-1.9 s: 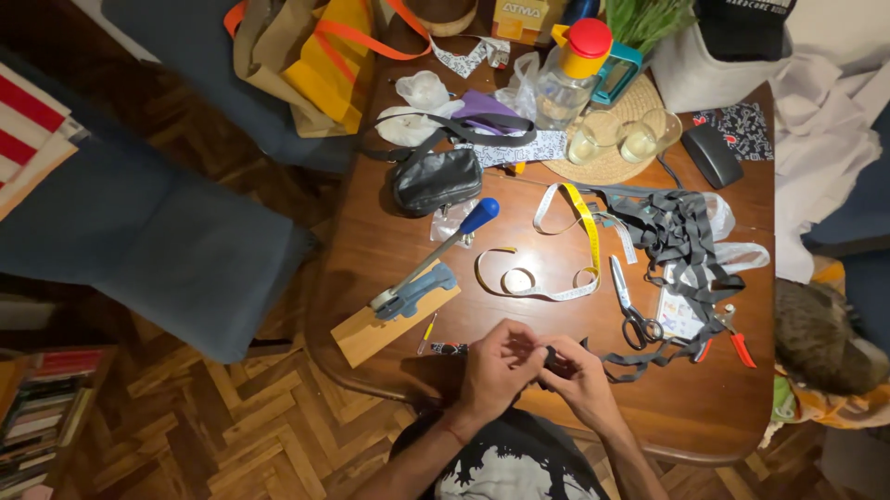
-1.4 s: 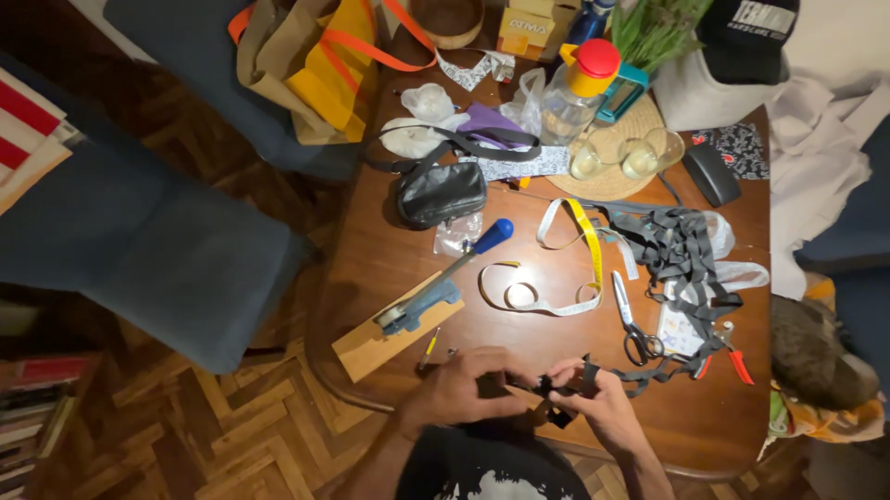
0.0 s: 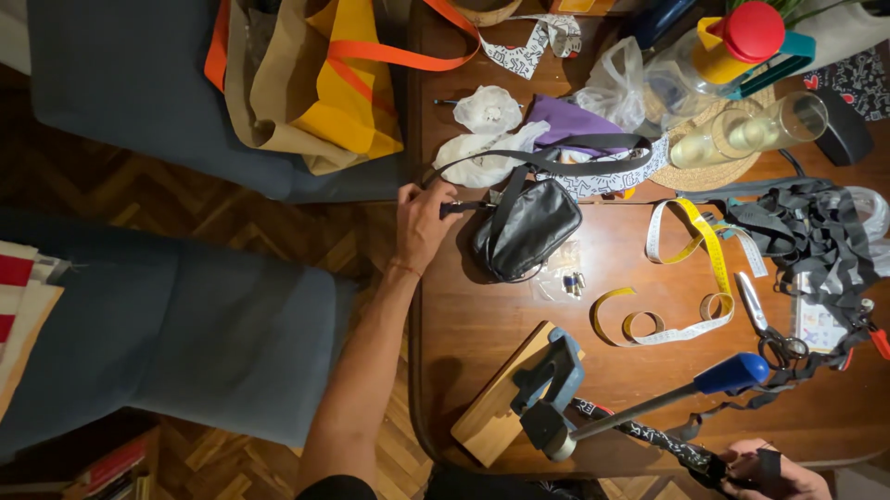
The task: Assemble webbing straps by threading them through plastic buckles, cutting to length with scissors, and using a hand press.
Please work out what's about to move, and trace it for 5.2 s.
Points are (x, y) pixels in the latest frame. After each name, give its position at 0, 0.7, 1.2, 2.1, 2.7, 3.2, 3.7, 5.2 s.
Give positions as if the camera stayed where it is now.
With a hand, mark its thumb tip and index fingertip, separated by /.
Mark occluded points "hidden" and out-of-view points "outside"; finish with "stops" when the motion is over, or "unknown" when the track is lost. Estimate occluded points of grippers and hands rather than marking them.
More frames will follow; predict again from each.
black-and-white patterned pouch: (647, 435) (649, 434) (650, 437) (655, 437) (696, 452) outside (693, 479) (618, 436)
black webbing strap: (716, 411) (736, 408) (737, 411) (756, 429) (837, 493) outside (855, 463) (831, 430)
left hand: (463, 215)/(453, 197) (463, 235)/(459, 211) (464, 244)/(459, 219) (438, 253)/(438, 227) outside outside/(795, 463) (796, 448)/(741, 434) (697, 391)/(675, 401)
right hand: (727, 495)/(732, 481) outside/(730, 485) outside/(732, 495) outside/(752, 499) outside/(793, 496) (806, 460)/(800, 452) (785, 430)/(780, 416) (686, 396)/(686, 382)

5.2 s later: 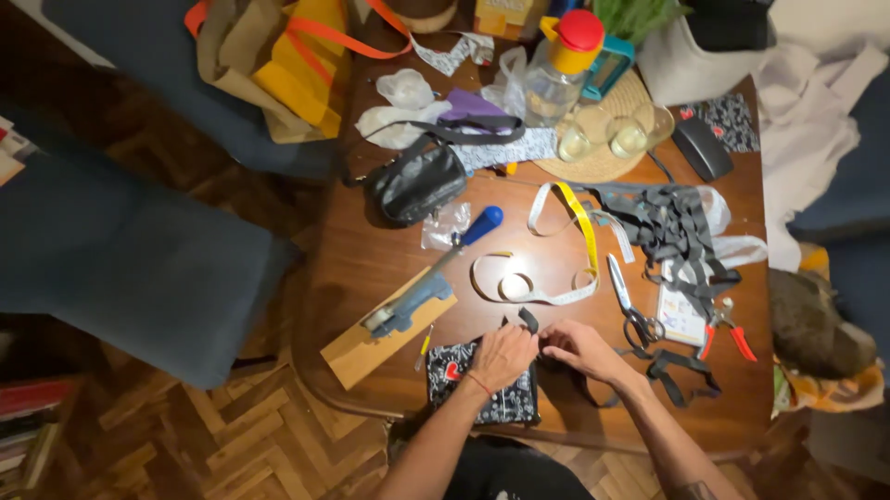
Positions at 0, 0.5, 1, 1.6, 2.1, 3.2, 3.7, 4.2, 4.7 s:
black webbing strap: (626, 356) (586, 305) (586, 305) (586, 305) (586, 305) (667, 349) stops
black plastic buckle: hidden hidden hidden hidden (587, 222) (551, 321) (546, 325) (540, 327) (537, 332)
left hand: (541, 337)/(526, 349) (529, 338)/(517, 342) (520, 329)/(513, 335) (519, 330)/(518, 329) (530, 341)/(521, 343) (533, 330)/(534, 343) (535, 336)/(535, 330) stops
right hand: (540, 349)/(543, 339) (524, 207)/(527, 190) (473, 258)/(463, 254) (602, 230)/(594, 227) (588, 231)/(596, 226) (561, 321)/(562, 303) (553, 321)/(552, 305) (547, 325)/(545, 309) (543, 327)/(541, 310)

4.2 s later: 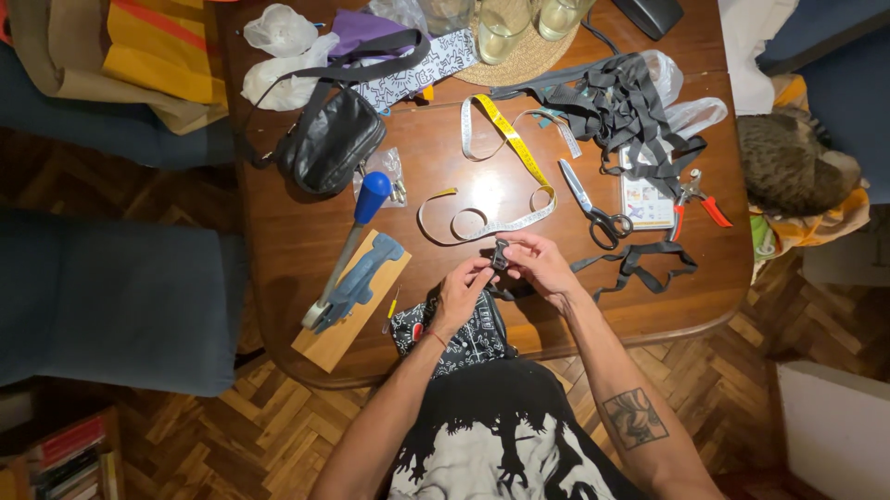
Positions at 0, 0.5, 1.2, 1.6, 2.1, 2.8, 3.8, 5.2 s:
left hand: (492, 269)/(493, 261) (491, 269)/(492, 260) (492, 270)/(495, 262) (487, 270)/(487, 263) (489, 274)/(490, 268) (480, 270)/(481, 264) (482, 271)/(482, 264) (484, 270)/(470, 256)
right hand: (504, 252)/(500, 235) (500, 256)/(495, 239) (499, 258)/(492, 242) (498, 258)/(496, 239) (498, 261)/(499, 247) (514, 256)/(505, 241) (510, 255)/(514, 234) (495, 269)/(500, 260)

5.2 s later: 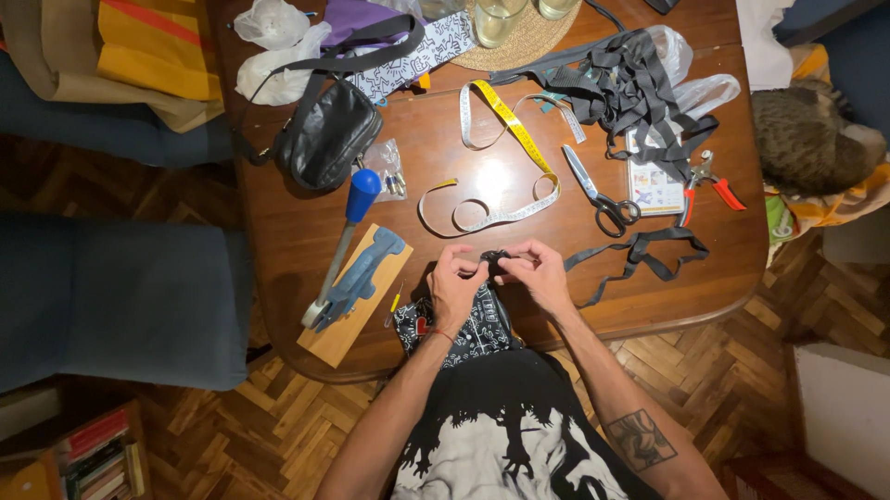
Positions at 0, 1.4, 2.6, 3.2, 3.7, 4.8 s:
left hand: (487, 264)/(473, 250) (483, 274)/(470, 266) (489, 281)/(477, 249) (501, 286)/(497, 267) (509, 264)/(503, 248) (501, 233)/(502, 227)
right hand: (498, 263)/(504, 254) (493, 290)/(490, 290) (494, 273)/(494, 267) (503, 271)/(504, 270) (521, 231)/(516, 231) (507, 255)/(504, 242)

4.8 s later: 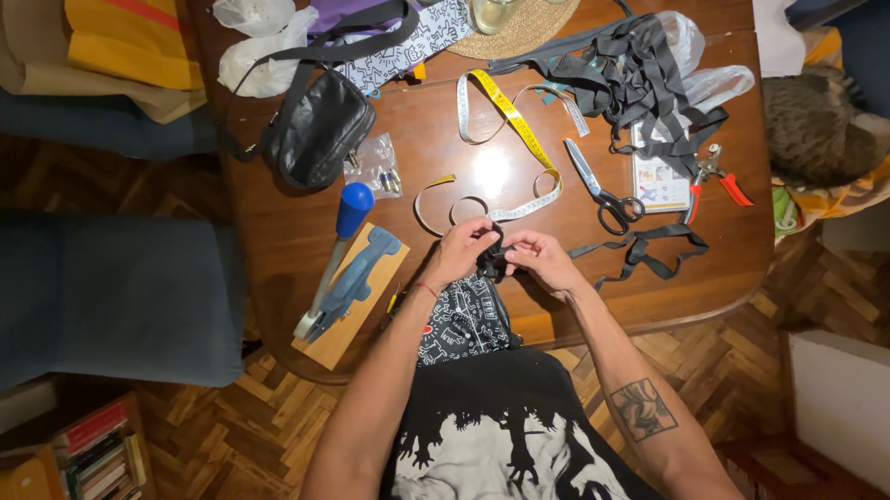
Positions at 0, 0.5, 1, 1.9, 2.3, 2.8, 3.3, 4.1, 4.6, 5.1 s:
black plastic buckle: (495, 253) (496, 253) (500, 250) (520, 233) (521, 240) (527, 240) (519, 248) stops
left hand: (498, 234)/(499, 226) (488, 244)/(494, 232) (483, 248)/(488, 229) (514, 261)/(509, 241) (507, 246)/(512, 247) (502, 247)/(503, 246) stops
right hand: (505, 257)/(502, 243) (506, 263)/(506, 246) (508, 255)/(508, 231) (526, 238)/(531, 224) (527, 247)/(530, 226) (535, 248)/(537, 227) (526, 255)/(526, 232) (528, 252)/(526, 229) (526, 249)/(519, 230) (523, 246)/(516, 230)

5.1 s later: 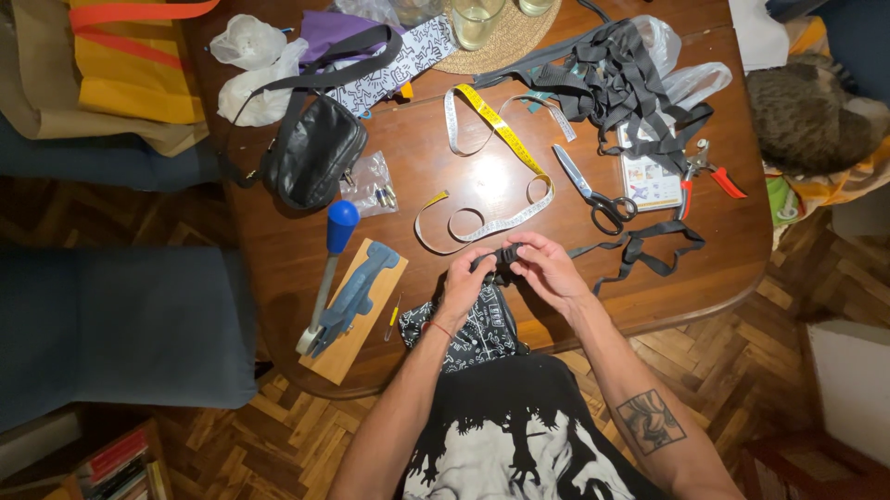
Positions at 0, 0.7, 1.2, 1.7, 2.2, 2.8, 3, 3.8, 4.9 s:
black plastic buckle: (506, 256) (508, 256) (512, 250) (505, 250) (498, 248) (483, 223) (450, 197) (413, 165) (387, 147)
left hand: (497, 257)/(499, 252) (497, 257)/(499, 250) (483, 251)/(483, 240) (477, 255)/(473, 242) (475, 264)/(473, 251) (457, 269)/(446, 237) (461, 298)/(458, 259) (167, 242)/(205, 219) (326, 208)/(330, 192)
right hand: (517, 252)/(509, 237) (518, 252)/(510, 236) (517, 256)/(519, 230) (515, 263)/(518, 238) (511, 254)/(516, 243) (498, 217)/(500, 205) (464, 188)/(463, 177) (428, 165)/(435, 144) (376, 6)/outside

